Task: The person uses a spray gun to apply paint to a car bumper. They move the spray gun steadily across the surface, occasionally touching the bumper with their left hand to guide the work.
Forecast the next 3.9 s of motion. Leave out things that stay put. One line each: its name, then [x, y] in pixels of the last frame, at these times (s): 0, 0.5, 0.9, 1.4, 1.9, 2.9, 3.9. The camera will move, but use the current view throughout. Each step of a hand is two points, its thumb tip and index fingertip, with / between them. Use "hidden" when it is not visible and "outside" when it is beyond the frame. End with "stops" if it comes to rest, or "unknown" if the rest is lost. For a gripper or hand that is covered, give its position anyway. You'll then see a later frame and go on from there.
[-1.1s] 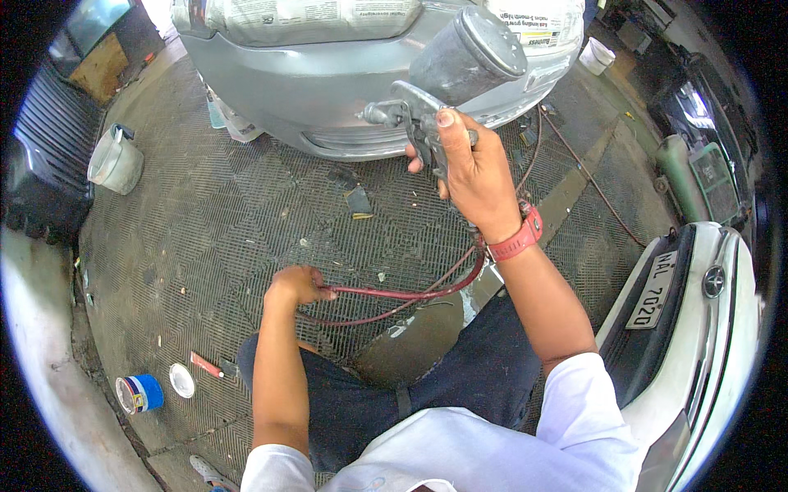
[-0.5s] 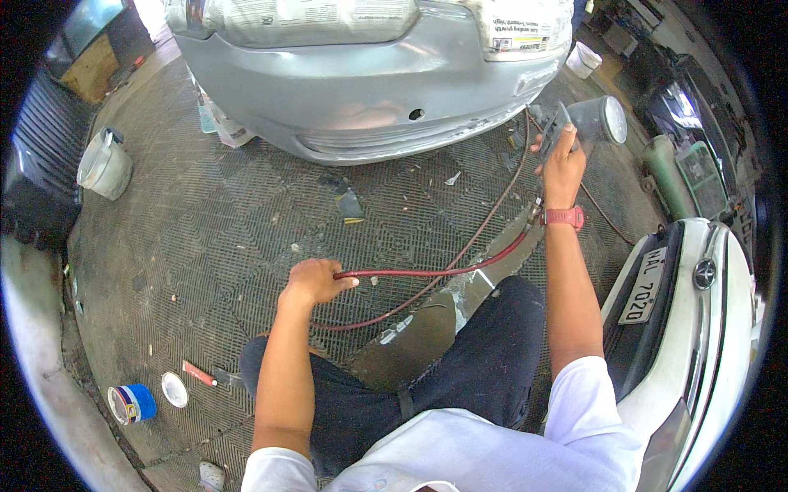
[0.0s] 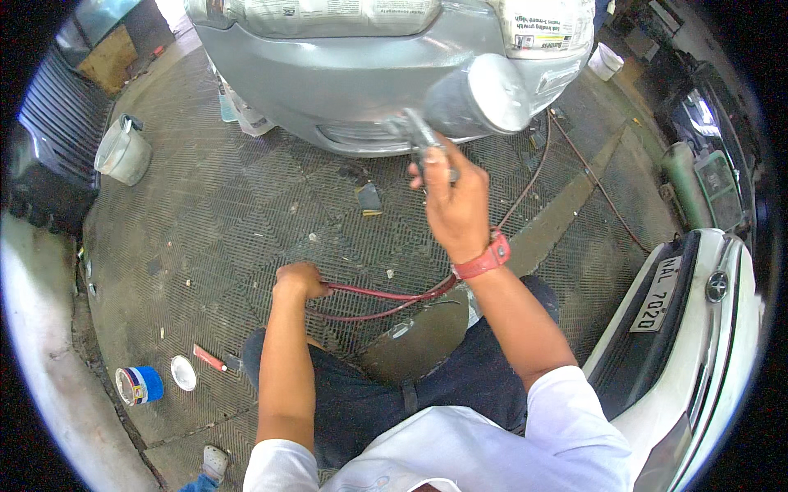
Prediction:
gray metal spray gun with paint cup: [443, 114] [517, 148] [473, 161] [467, 173] [420, 175] [541, 176] [505, 177]
red air hose: [396, 296] [410, 301] [396, 302] [387, 298] [374, 294] [410, 286] [416, 308]
left hand: [333, 295]/[314, 283] [339, 295]/[320, 285] [338, 294]/[318, 285] [337, 299]/[318, 284] [335, 302]/[314, 287] [348, 302]/[334, 282] [452, 240]/[459, 241]
right hand: [425, 150]/[420, 136] [504, 167]/[487, 169] [458, 190]/[453, 172] [453, 197]/[448, 179] [401, 206]/[408, 180] [529, 177]/[512, 178] [500, 192]/[476, 189]

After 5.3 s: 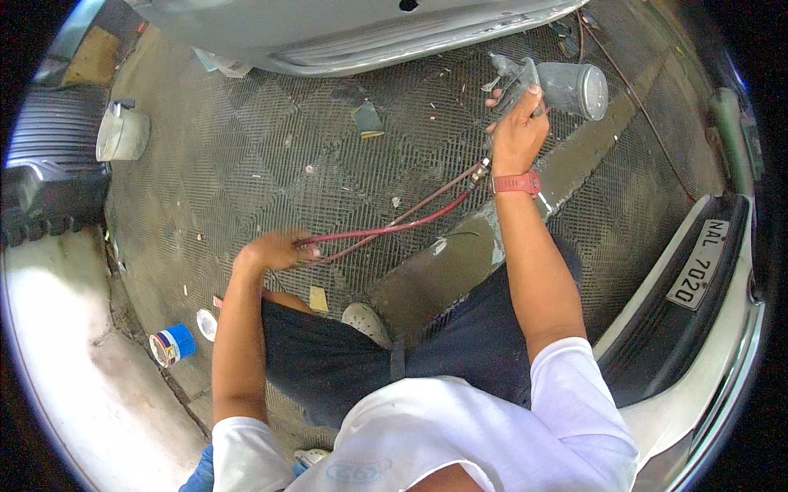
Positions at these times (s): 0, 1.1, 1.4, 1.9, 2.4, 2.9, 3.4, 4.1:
gray metal spray gun with paint cup: [542, 85] [412, 86] [379, 79] [543, 52] [434, 64] [415, 98] [431, 119] [485, 104]
red air hose: [392, 229] [347, 249] [357, 259] [409, 224] [387, 249] [361, 247] [341, 237] [355, 221]
left hand: [318, 260]/[310, 249] [284, 265]/[274, 257] [290, 259]/[277, 251] [329, 236]/[319, 227] [312, 240]/[301, 234] [302, 243]/[293, 239] [290, 242]/[275, 236] [292, 241]/[280, 236]
right hand: [527, 83]/[501, 87] [391, 99]/[381, 108] [372, 94]/[366, 109] [534, 46]/[516, 72] [419, 83]/[423, 93] [401, 118]/[402, 122] [412, 134]/[406, 136] [469, 108]/[456, 112]

